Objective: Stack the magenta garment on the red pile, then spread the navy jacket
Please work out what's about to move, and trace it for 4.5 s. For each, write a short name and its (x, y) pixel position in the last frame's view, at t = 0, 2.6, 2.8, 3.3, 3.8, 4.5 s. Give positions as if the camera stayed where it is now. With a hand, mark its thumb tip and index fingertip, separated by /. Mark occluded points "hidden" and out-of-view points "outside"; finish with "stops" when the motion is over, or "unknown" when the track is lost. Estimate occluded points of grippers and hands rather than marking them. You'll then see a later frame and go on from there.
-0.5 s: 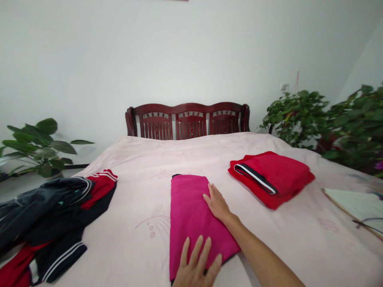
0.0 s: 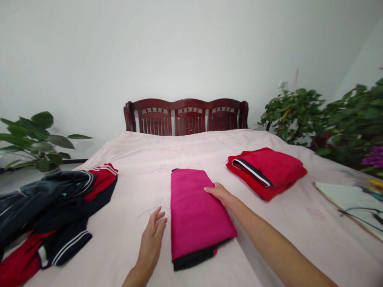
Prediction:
left hand: (165, 217)/(161, 208) (170, 222)/(169, 219) (169, 221)/(171, 220) (174, 244)/(182, 230) (126, 249)/(129, 230) (110, 248)/(117, 233)

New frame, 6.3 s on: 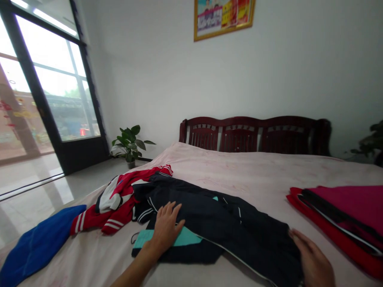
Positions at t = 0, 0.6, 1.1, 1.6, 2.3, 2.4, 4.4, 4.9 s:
navy jacket with teal panels: (215, 225) (215, 225) (215, 225) (215, 225) (215, 225) (215, 225) (226, 231) (234, 217)
left hand: (182, 220)/(182, 207) (177, 226)/(179, 214) (177, 227)/(179, 215) (178, 228)/(179, 215) (177, 228)/(179, 215) (177, 228)/(179, 215) (181, 190)/(181, 187) (164, 159)/(168, 159)
right hand: (290, 235)/(290, 230) (287, 237)/(285, 231) (287, 236)/(283, 231) (286, 235)/(283, 231) (287, 237)/(284, 232) (287, 236)/(285, 231) (287, 223)/(295, 216) (293, 204)/(299, 197)

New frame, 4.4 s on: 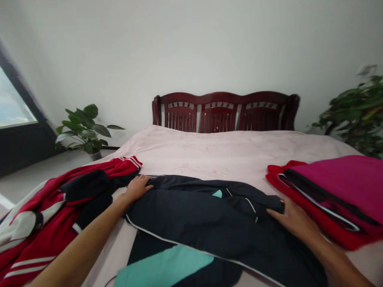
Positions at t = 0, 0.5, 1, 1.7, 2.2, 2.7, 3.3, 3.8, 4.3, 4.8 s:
navy jacket with teal panels: (206, 227) (217, 222) (205, 216) (195, 206) (196, 206) (192, 217) (193, 208) (202, 202) (207, 209) (205, 211)
left hand: (152, 186)/(152, 182) (115, 150)/(124, 150) (166, 192)/(165, 186) (156, 161)/(155, 155) (154, 201)/(154, 202) (140, 218)/(134, 227) (150, 176)/(152, 175) (173, 176)/(174, 176) (122, 243)/(139, 233) unknown
right hand: (269, 206)/(275, 197) (286, 195)/(289, 183) (265, 195)/(269, 188) (257, 195)/(259, 190) (252, 202)/(247, 193) (232, 217)/(232, 228) (234, 178)/(238, 179) (235, 182)/(230, 177) (229, 266)/(216, 251) (233, 275)/(222, 269)

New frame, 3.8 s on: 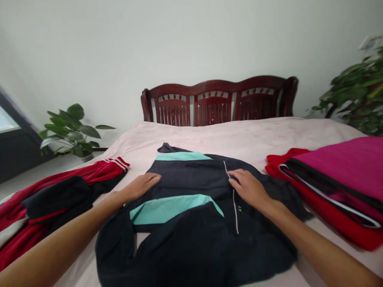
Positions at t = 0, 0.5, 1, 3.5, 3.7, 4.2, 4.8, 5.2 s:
navy jacket with teal panels: (194, 203) (199, 212) (198, 213) (180, 217) (180, 217) (180, 217) (178, 220) (194, 188)
left hand: (160, 177)/(162, 176) (95, 266)/(119, 249) unknown
right hand: (230, 178)/(226, 173) outside/(208, 268) outside (243, 202)/(239, 190) (244, 203)/(240, 190) (246, 271)/(230, 237) outside (240, 188)/(237, 182)

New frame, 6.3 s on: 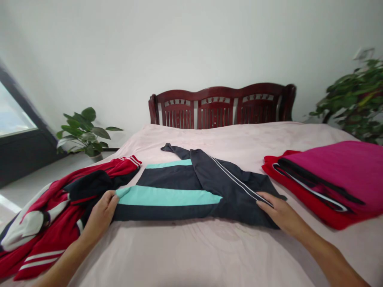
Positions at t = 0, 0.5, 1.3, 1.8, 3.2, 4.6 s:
navy jacket with teal panels: (197, 190) (200, 194) (200, 194) (200, 194) (202, 197) (198, 205)
left hand: (121, 196)/(121, 200) (145, 212)/(152, 198) (139, 230)/(148, 216) (129, 237)/(143, 223) (187, 218)/(191, 199) (150, 210)/(154, 203)
right hand: (255, 202)/(249, 197) (248, 202)/(250, 191) (260, 212)/(262, 203) (266, 215)/(271, 216) (204, 234)/(191, 229) (252, 222)/(241, 210)

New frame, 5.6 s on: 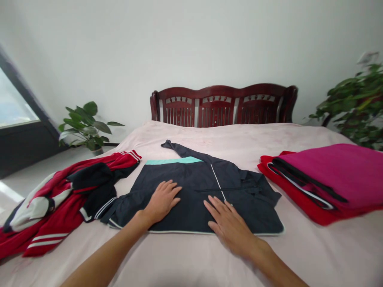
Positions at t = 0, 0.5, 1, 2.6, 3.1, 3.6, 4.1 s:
navy jacket with teal panels: (196, 198) (196, 198) (196, 198) (190, 191) (191, 201) (185, 189) (191, 191)
left hand: (178, 199)/(180, 188) (125, 204)/(133, 196) (139, 186)/(140, 182) (144, 158)/(143, 162) unknown
right hand: (211, 220)/(204, 201) (216, 221)/(211, 201) (233, 213)/(227, 201) (224, 160)/(227, 158) (229, 169)/(231, 173) (222, 153)/(220, 151) (216, 164)/(214, 167)

